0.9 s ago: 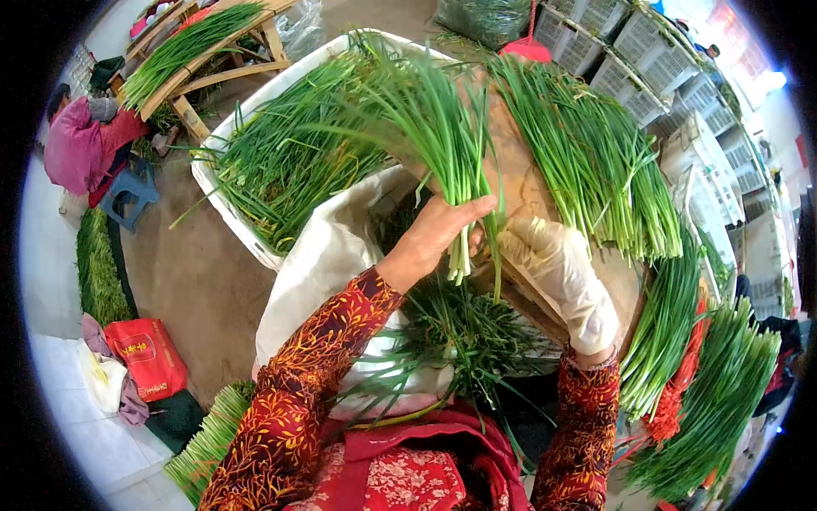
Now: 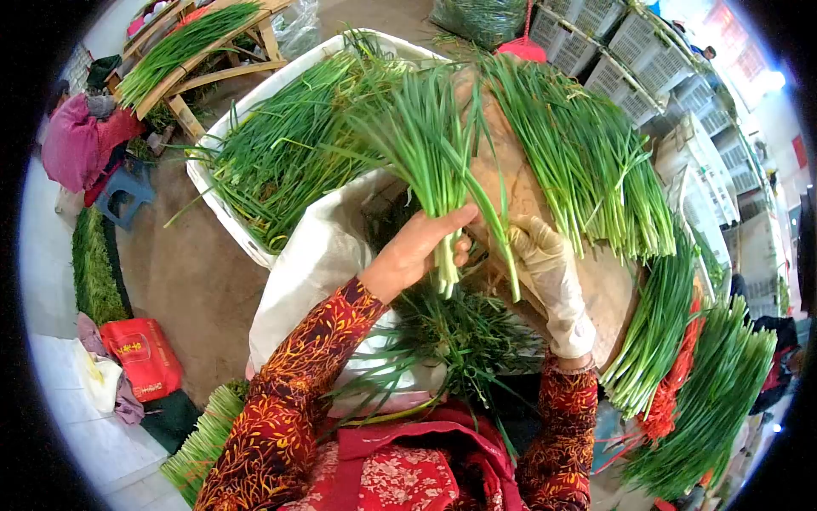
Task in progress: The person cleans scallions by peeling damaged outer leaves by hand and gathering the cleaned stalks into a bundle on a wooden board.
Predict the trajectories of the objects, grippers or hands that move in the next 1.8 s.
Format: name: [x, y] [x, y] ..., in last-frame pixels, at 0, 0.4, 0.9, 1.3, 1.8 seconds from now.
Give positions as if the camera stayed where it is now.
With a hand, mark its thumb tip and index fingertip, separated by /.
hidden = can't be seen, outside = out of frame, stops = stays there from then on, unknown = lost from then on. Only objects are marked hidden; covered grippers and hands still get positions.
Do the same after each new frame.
bunch of green scallions: [434, 166] [446, 193] [425, 181] [428, 206] [427, 210]
left hand: [470, 209]/[471, 213] [490, 261]/[488, 251] [466, 230]/[475, 234] [477, 278]/[475, 265] [471, 274]/[473, 271]
right hand: [509, 234]/[507, 230] [495, 220]/[497, 213] [490, 210]/[488, 191] [526, 138]/[523, 128] [529, 317]/[529, 295]

